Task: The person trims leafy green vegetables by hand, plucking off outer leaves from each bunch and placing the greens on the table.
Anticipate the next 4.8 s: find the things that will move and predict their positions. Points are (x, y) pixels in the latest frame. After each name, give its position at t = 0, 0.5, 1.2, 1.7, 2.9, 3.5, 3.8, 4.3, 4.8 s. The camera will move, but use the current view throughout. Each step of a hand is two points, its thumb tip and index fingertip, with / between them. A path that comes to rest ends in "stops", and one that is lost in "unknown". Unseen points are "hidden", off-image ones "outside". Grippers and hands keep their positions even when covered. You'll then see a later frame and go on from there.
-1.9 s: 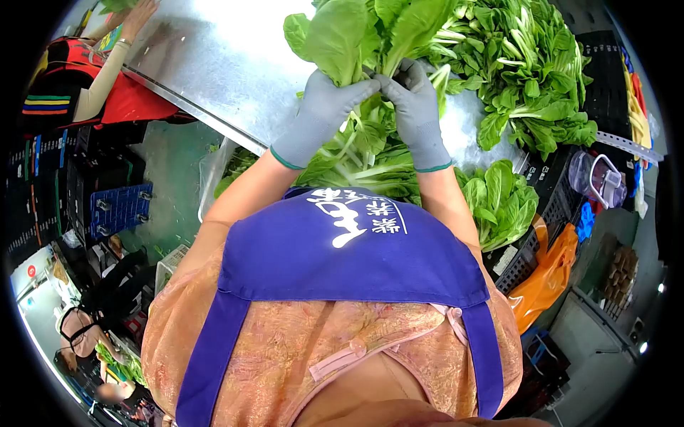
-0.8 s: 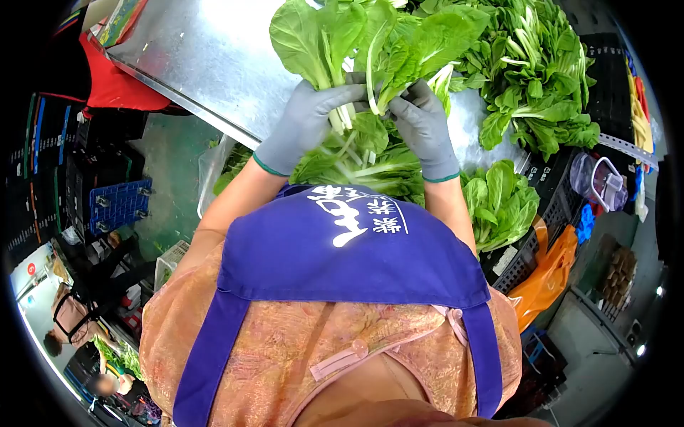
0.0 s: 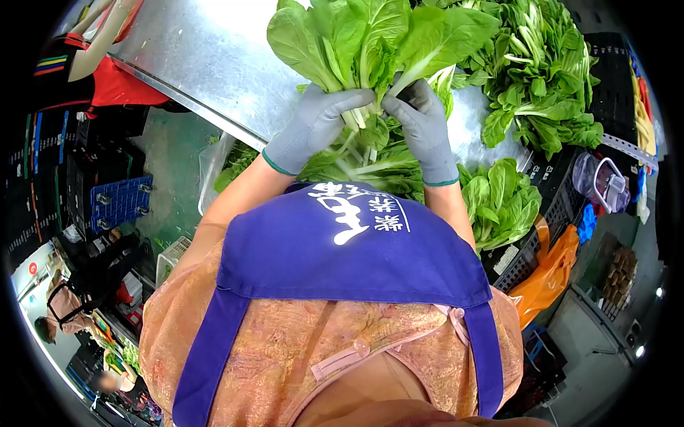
bunch of bok choy: (351, 53) (346, 54) (349, 61) (358, 65) (373, 47) (358, 51) (339, 52) (321, 42) (335, 46)
left hand: (365, 96)/(371, 76) (366, 99)/(369, 79) (363, 105)/(360, 87) (367, 113)/(367, 90) (379, 93)/(382, 71) (375, 97)/(377, 85) (365, 84)/(372, 73) (342, 61)/(358, 59) (358, 84)/(367, 72)
right hand: (386, 101)/(389, 82) (379, 100)/(385, 75) (438, 85)/(444, 68) (416, 65)/(422, 51) (398, 110)/(394, 83) (380, 107)/(395, 86) (390, 99)/(407, 67) (395, 115)/(400, 95) (369, 102)/(384, 73)

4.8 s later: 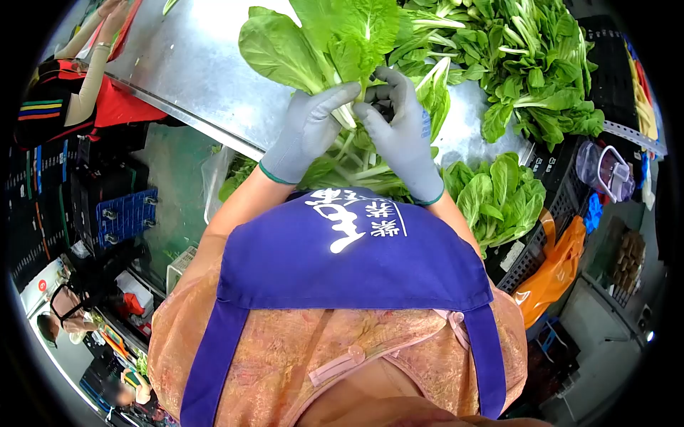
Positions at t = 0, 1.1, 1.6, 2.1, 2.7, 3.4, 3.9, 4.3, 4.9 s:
bunch of bok choy: (323, 53) (301, 91) (302, 65) (316, 64) (325, 61) (347, 58) (343, 63) (350, 70) (358, 76)
bok choy head: hidden hidden (541, 73) (411, 52) (416, 56) (399, 51) hidden hidden hidden
left hand: (349, 91)/(357, 77) (317, 133)/(332, 99) (328, 108)/(337, 81) (354, 113)/(371, 103) (366, 113)/(365, 98) (364, 109)/(367, 102) (365, 116)/(365, 99) (362, 118)/(365, 98) (362, 125)/(371, 105)
right hand: (362, 108)/(375, 77) (459, 74)/(451, 63) (481, 93)/(488, 83) (369, 111)/(378, 87) (379, 114)/(379, 112) (364, 118)/(385, 105) (387, 81)/(410, 52) (401, 93)/(413, 77) (423, 100)/(420, 80)

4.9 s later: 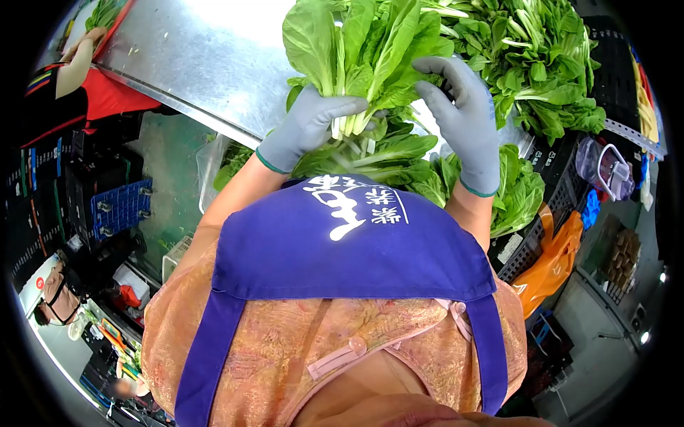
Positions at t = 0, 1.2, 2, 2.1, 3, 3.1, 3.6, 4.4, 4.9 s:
bunch of bok choy: (358, 62) (368, 51) (361, 51) (362, 51) (319, 51) (293, 49) (187, 15) (190, 30) (190, 30)
bunch of bok choy: hidden hidden hidden hidden hidden hidden (407, 15) (397, 19) (489, 47)
bok choy leaf: hidden hidden hidden hidden (432, 83) (419, 92) (342, 108) (342, 108) hidden
left hand: (361, 112)/(371, 92) (372, 95)/(375, 79) (361, 97)/(364, 93) (362, 94)/(364, 91) (339, 76)/(355, 75) (323, 68)/(340, 65) (188, 43)/(172, 34) (352, 49)/(347, 19) (386, 142)/(388, 109)
right hand: (426, 88)/(423, 68) (380, 88)/(380, 86) (382, 96)/(380, 81) (380, 97)/(379, 81) (384, 94)/(384, 81) (389, 104)/(381, 89) (389, 141)/(389, 115) (437, 43)/(440, 37) (470, 84)/(453, 67)

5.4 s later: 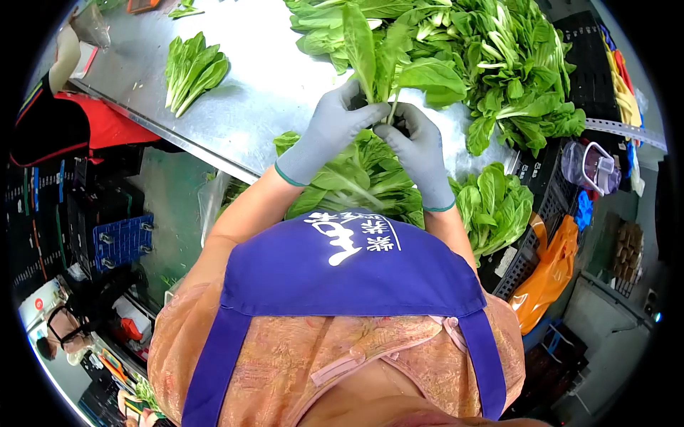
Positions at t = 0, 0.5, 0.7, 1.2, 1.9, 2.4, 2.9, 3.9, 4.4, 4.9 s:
bunch of bok choy: (383, 62) (356, 58) (366, 63) (360, 70) (367, 71) (375, 67) (360, 68) (277, 67) (282, 73) (349, 69)
bok choy head: hidden hidden hidden hidden hidden hidden hidden (390, 79) (422, 50) (405, 63)
left hand: (388, 106)/(384, 88) (373, 100)/(371, 86) (377, 104)/(379, 98) (365, 106)/(373, 102) (366, 110)/(373, 95) (373, 115)/(374, 99) (379, 107)/(386, 104) (321, 94)/(330, 91) (324, 90)/(340, 94) (376, 101)/(379, 95)
right hand: (378, 126)/(383, 114) (386, 142)/(393, 125) (382, 126)/(387, 118) (390, 120)/(392, 116) (388, 119)/(391, 115) (387, 123)/(392, 119) (393, 125)/(394, 117) (421, 97)/(422, 89) (427, 83)/(421, 85) (389, 118)/(386, 110)

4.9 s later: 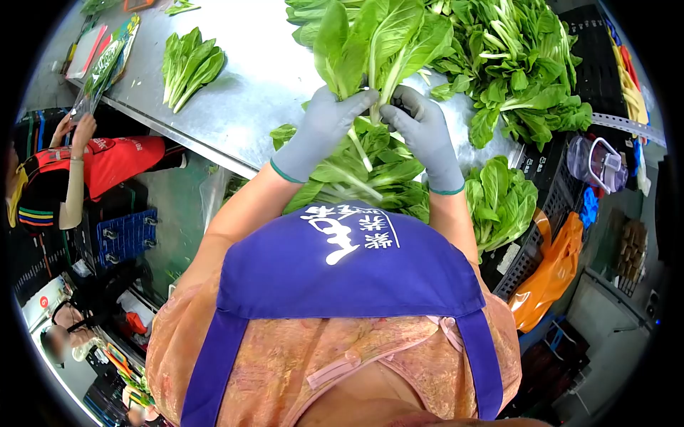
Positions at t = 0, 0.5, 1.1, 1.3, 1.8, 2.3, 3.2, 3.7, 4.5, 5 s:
bunch of bok choy: (342, 59) (325, 61) (345, 62) (340, 63) (350, 67) (364, 78) (360, 81) (355, 79) (394, 184) (386, 194)
bok choy head: (401, 51) (384, 58) (380, 58) (380, 62) (400, 64) (395, 73) (408, 76) (402, 73) (447, 79) (448, 78)
left hand: (370, 91)/(375, 85) (363, 97)/(368, 89) (376, 100)/(374, 88) (370, 107)/(373, 95) (368, 118)/(376, 96) (381, 115)/(378, 107) (374, 120)/(380, 116) (371, 116)/(379, 105) (395, 159)/(404, 136) (375, 183)/(389, 163)
right hand: (385, 109)/(383, 101) (387, 105)/(382, 98) (388, 107)/(388, 91) (390, 108)/(389, 92) (397, 117)/(392, 102) (396, 128)/(397, 102) (405, 130)/(409, 108) (405, 126)/(406, 106) (411, 120)/(407, 105) (432, 107)/(431, 92)

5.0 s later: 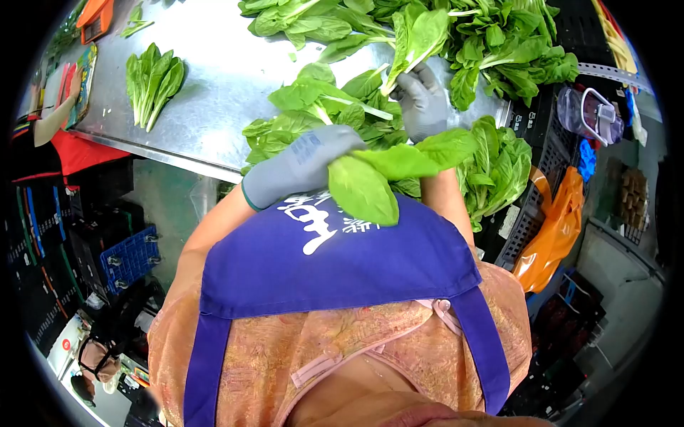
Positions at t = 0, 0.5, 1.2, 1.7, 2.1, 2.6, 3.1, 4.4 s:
bunch of bok choy: (366, 176) (292, 58) (283, 60) (290, 59) (300, 59) (277, 61) (273, 60) (234, 42)
bok choy head: (415, 43) (335, 50) hidden hidden hidden hidden hidden hidden
left hand: (352, 166)/(364, 142) (336, 87)/(345, 68) (332, 93)/(331, 72) (336, 92)/(338, 74) (340, 95)/(339, 78) (323, 90)/(328, 71) (319, 70)/(331, 70) (289, 60)/(296, 45)
right hand: (402, 76)/(400, 60) (355, 94)/(353, 50) (354, 92)/(355, 79) (354, 91)/(346, 68) (350, 87)/(348, 74) (343, 102)/(339, 88) (340, 115)/(333, 107) (419, 29)/(396, 4)

